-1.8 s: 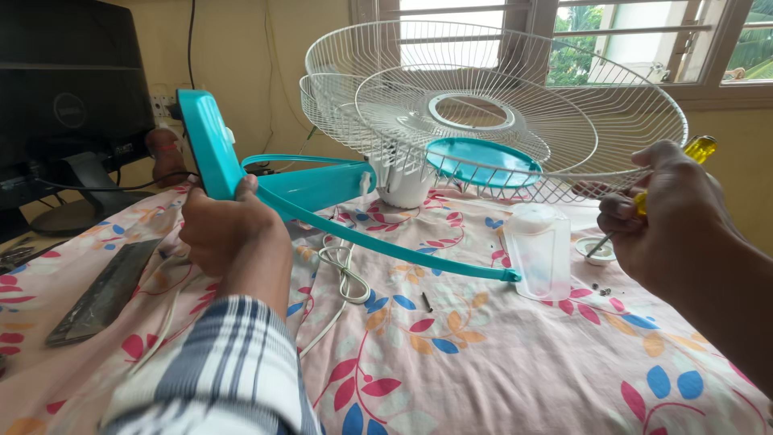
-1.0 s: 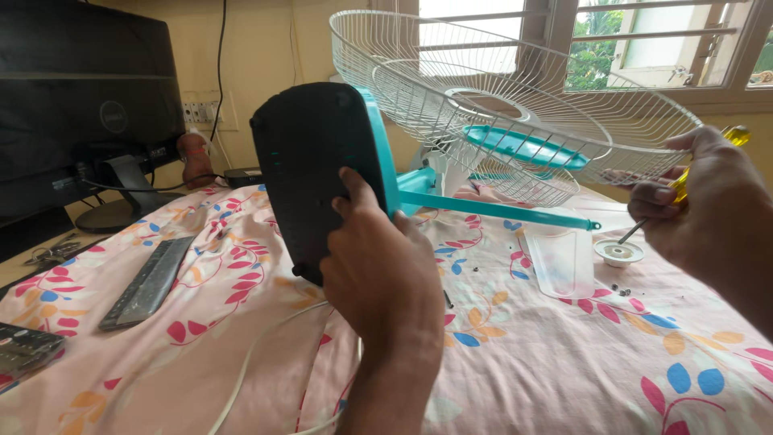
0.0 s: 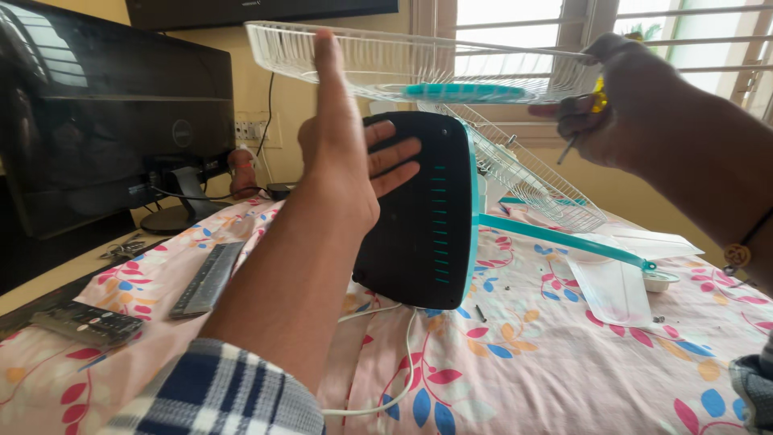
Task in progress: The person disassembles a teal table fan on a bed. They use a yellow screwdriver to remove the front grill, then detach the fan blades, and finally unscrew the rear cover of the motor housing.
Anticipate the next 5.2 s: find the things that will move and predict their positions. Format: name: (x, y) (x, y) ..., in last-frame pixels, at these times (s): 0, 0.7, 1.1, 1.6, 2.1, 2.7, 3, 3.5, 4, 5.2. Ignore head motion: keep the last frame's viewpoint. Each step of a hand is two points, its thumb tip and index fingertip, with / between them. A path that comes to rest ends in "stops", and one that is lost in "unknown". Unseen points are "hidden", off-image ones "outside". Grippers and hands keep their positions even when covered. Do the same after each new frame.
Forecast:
teal table fan with black base: (420, 208) (395, 212) (448, 212) (491, 210) (488, 210) (487, 211) (489, 213) (487, 208) (486, 209) (497, 223)
white wire fan grill with teal center: (429, 68) (213, 135) (222, 158) (246, 224) (270, 250) (277, 256) (278, 246) stops
teal plastic rim band: (562, 238) (562, 238) (562, 238) (562, 238) (562, 238) (562, 238) (562, 238) (562, 238) (646, 240) (265, 106)
yellow screwdriver: (598, 99) (453, 155) (531, 162) (590, 165) (583, 169) (570, 215) (572, 227) (577, 249) (711, 262) (481, 63)
left hand: (324, 32)/(347, 94) (168, 163)/(195, 169) (177, 192)/(205, 187) (212, 260)/(222, 262) (279, 292)/(244, 297) (291, 272)/(302, 292) (246, 293)/(260, 318) (395, 154)/(359, 160) (454, 183)/(448, 192) (446, 204)/(445, 213)
right hand: (585, 60)/(588, 82) (414, 173)/(437, 166) (487, 175)/(493, 142) (541, 178)/(542, 148) (538, 179)/(545, 152) (526, 213)/(530, 200) (527, 227)/(537, 228) (538, 247)/(546, 247) (676, 264)/(688, 256) (458, 90)/(470, 79)

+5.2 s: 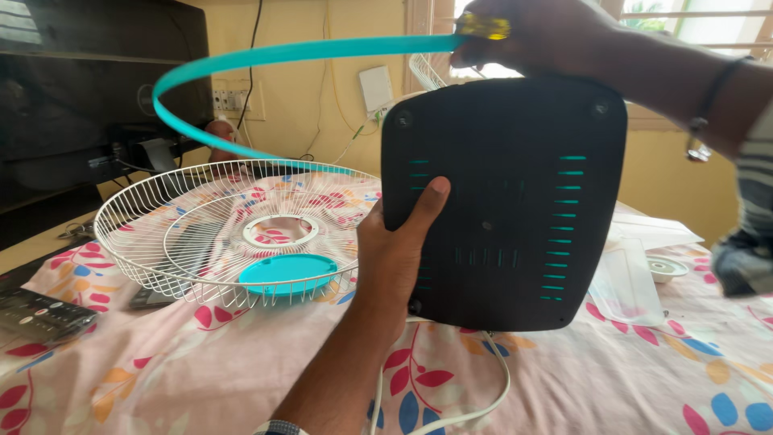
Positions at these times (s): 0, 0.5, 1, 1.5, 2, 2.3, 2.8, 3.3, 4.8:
teal table fan with black base: (498, 208) (503, 211) (503, 211) (503, 211) (501, 208) (501, 206) (497, 211) (521, 208) (510, 201)
teal plastic rim band: (230, 63) (277, 151) (261, 167) (270, 162) (274, 138) (231, 199) (238, 258) stops
yellow screwdriver: (483, 27) (444, 67) (490, 69) (542, 71) (633, 106) (636, 185) (625, 215) (646, 203) (673, 282)
left hand: (443, 186)/(440, 196) (334, 149)/(323, 180) (397, 174)/(384, 203) (368, 181)/(359, 195) (298, 196)/(283, 217) (334, 247)/(310, 250) (349, 188)/(335, 193) (404, 134)/(452, 144) (443, 150)/(437, 175)
right hand: (456, 58)/(469, 47) (461, 92)/(457, 84) (501, 101)/(489, 100) (512, 111)/(496, 113) (591, 169)/(577, 157) (650, 115)/(593, 160) (566, 216)/(563, 220) (595, 206)/(595, 223) (680, 253)/(644, 272)

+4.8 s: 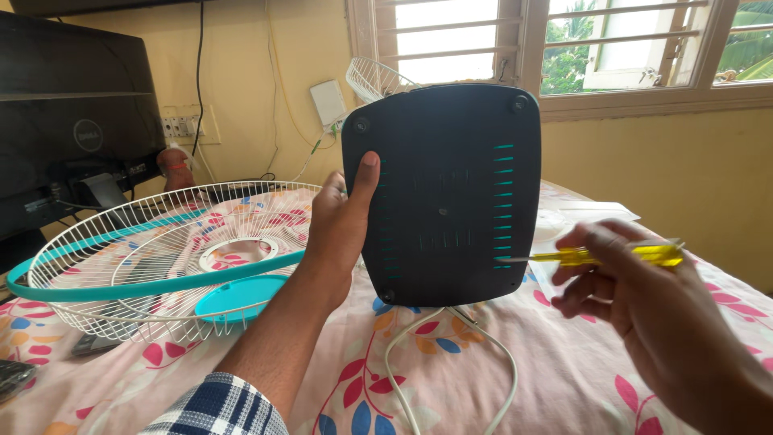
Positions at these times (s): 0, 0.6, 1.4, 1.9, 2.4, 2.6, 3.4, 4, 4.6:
teal table fan with black base: (443, 198) (445, 195) (442, 195) (436, 198) (429, 205) (419, 206) (414, 211) (417, 207) (406, 209)
yellow screwdriver: (592, 256) (506, 221) (452, 167) (467, 173) (432, 156) (434, 160) (426, 156) (424, 151) (414, 150)
left hand: (374, 156)/(379, 181) (400, 146)/(349, 97) (419, 137)/(390, 111) (417, 136)/(371, 116) (418, 139)/(385, 117) (421, 138)/(385, 123) (425, 140)/(389, 126) (424, 143)/(386, 126) (414, 142)/(385, 122)
right hand: (594, 229)/(569, 250) (507, 229)/(509, 225) (468, 178)/(456, 189) (470, 183)/(459, 166) (443, 164)/(437, 153) (434, 165)/(430, 148) (434, 160)/(426, 156) (428, 155)/(425, 144) (413, 158)/(421, 142)

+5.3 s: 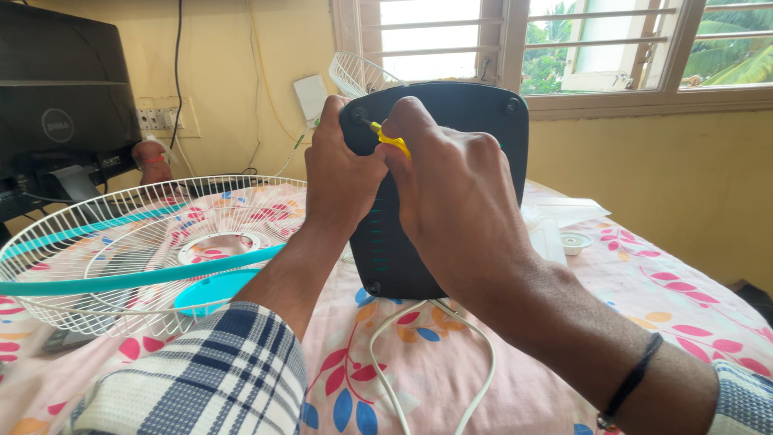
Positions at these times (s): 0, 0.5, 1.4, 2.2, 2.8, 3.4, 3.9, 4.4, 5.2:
teal table fan with black base: (391, 203) (399, 201) (402, 205) (408, 202) (398, 206) (406, 204) (404, 202) (414, 206) (400, 205)
yellow screwdriver: (389, 139) (396, 135) (397, 130) (412, 131) (396, 131) (409, 138) (412, 141) (415, 144) (407, 134)
left hand: (389, 142)/(364, 119) (400, 140)/(368, 118) (405, 136)/(368, 111) (415, 132)/(373, 116) (409, 130)/(372, 120) (414, 138)/(368, 124) (407, 139)/(371, 120) (409, 141)/(371, 117) (412, 130)/(370, 118)
right hand: (380, 145)/(395, 135) (391, 144)/(393, 122) (394, 131)/(400, 124) (411, 131)/(414, 122) (390, 136)/(398, 125) (408, 144)/(415, 125) (416, 147)/(401, 123) (401, 147)/(404, 144) (398, 135)/(399, 113)

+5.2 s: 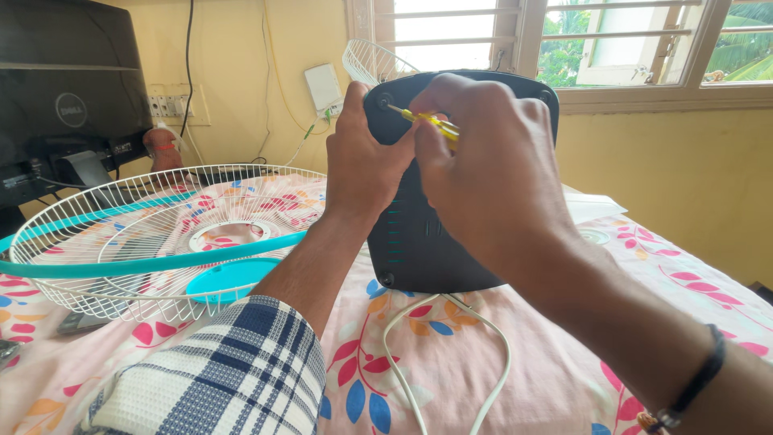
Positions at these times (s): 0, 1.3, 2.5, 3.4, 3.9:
yellow screwdriver: (429, 121) (425, 136) (430, 136) (431, 127) (428, 147)
right hand: (420, 122)/(421, 99) (426, 144)/(408, 109) (432, 150)/(422, 124) (426, 133)/(433, 127) (421, 150)/(431, 141)

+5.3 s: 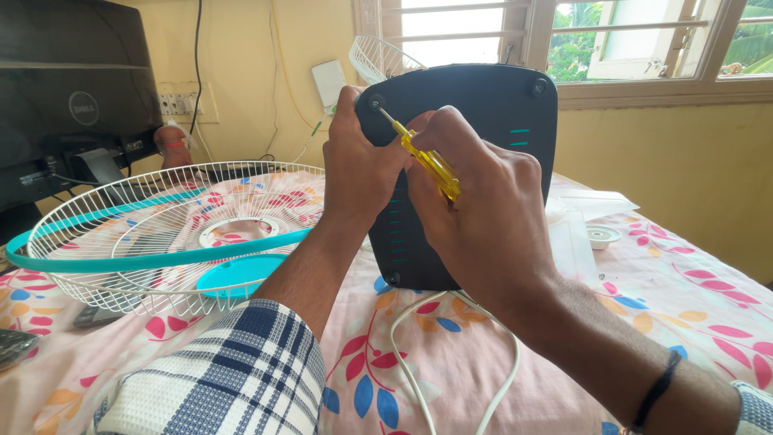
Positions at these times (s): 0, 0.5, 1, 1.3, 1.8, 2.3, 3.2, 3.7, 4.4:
teal table fan with black base: (405, 196) (427, 196) (417, 194) (420, 192) (417, 190) (423, 186) (422, 187) (417, 191) (426, 190)
yellow screwdriver: (422, 157) (437, 129) (424, 127) (429, 128) (424, 123) (428, 120) (432, 132) stops
right hand: (415, 160)/(424, 141) (432, 126)/(445, 123) (426, 140)/(423, 124) (425, 129)/(433, 108) (426, 133)/(413, 109) (428, 126)/(426, 101) (429, 138)/(424, 119) (425, 135)/(434, 114) (441, 134)/(434, 121)

